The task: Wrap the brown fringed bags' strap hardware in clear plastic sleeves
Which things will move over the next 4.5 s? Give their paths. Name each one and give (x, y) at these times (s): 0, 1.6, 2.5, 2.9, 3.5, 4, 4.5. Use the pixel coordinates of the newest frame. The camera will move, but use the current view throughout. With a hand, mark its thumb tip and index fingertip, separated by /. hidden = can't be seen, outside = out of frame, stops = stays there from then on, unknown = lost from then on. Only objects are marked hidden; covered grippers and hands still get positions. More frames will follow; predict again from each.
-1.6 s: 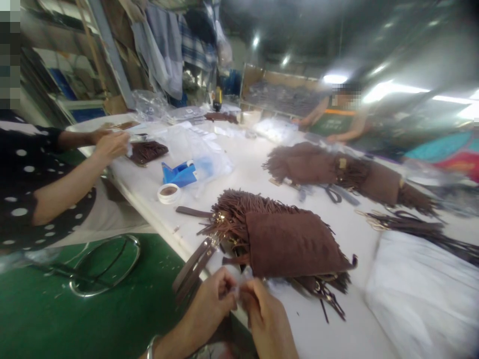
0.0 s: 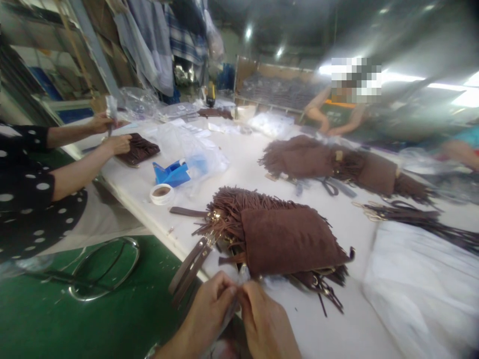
clear plastic sleeve: (239, 287) (231, 313) (225, 325) (231, 326) (233, 322) (231, 318) (236, 311)
left hand: (238, 286)/(236, 295) (240, 296)/(241, 300) (239, 298)/(234, 301) (241, 302)/(248, 307) (241, 289)/(243, 293) (250, 282)/(251, 301) (246, 270)/(253, 292)
right hand: (247, 297)/(240, 303) (246, 295)/(247, 304) (243, 280)/(242, 294) unknown

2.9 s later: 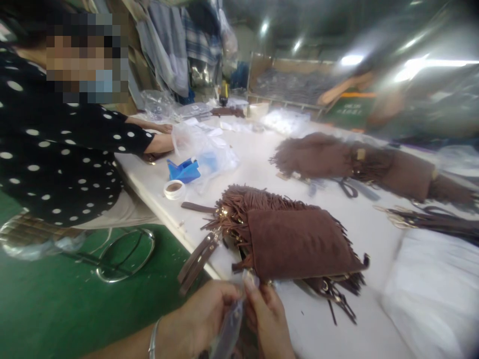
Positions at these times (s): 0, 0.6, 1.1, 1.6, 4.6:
clear plastic sleeve: (233, 319) (235, 316) (233, 311) (239, 306) hidden
left hand: (244, 298)/(251, 304) (245, 285)/(246, 289) (254, 279)/(254, 298) (249, 267)/(257, 289) (239, 223)/(238, 216)

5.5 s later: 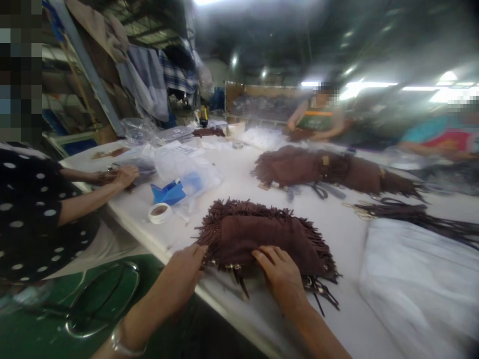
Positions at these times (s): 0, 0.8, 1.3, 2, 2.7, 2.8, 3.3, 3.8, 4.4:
large white plastic bag of sleeves: (423, 284) (423, 284) (423, 284) outside outside outside outside stops
right hand: (264, 263)/(254, 254) (405, 357)/(385, 337) outside outside outside outside outside outside outside

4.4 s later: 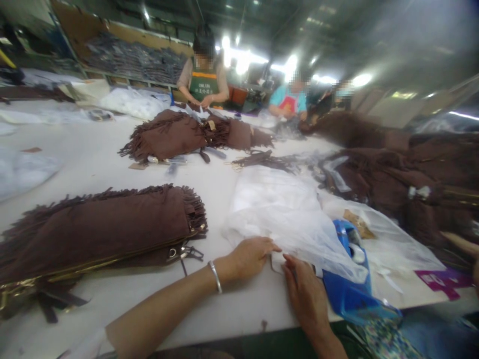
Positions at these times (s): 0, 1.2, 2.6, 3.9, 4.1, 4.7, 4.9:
brown fringed bag: (105, 231) (105, 231) (105, 231) (75, 236) (71, 237) (79, 236) (81, 234)
clear plastic sleeve: (278, 261) (268, 267) outside outside outside outside outside
left hand: (265, 255)/(282, 251) (244, 258)/(260, 258) outside outside outside outside outside/(12, 355)
right hand: (287, 267)/(284, 258) (271, 288)/(271, 295) (38, 308)/(68, 288) outside outside (3, 307)/(30, 321) (13, 314)/(39, 318)

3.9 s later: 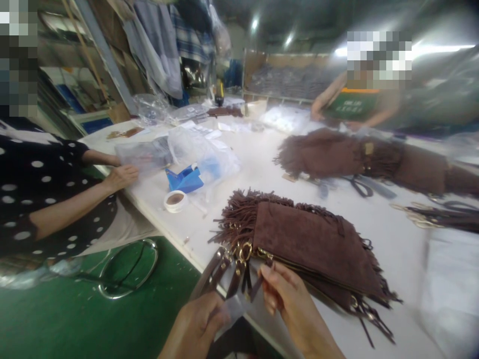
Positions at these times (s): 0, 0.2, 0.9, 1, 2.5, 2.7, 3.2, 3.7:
clear plastic sleeve: (234, 309) (237, 309) (257, 313) (261, 309) (269, 290) (269, 290) (273, 284) (273, 275)
left hand: (225, 309)/(223, 322) (227, 309)/(225, 322) (261, 304)/(256, 310) (265, 300)/(259, 305) (264, 265)/(265, 264) (266, 260)/(266, 265) (272, 257)/(267, 267) (267, 261)/(271, 272)
right hand: (263, 267)/(266, 283) (263, 267)/(267, 284) (274, 275)/(273, 291) (277, 284)/(271, 290) (283, 267)/(279, 270) (282, 267)/(279, 268) (287, 268)/(280, 269) (279, 279)/(273, 267)

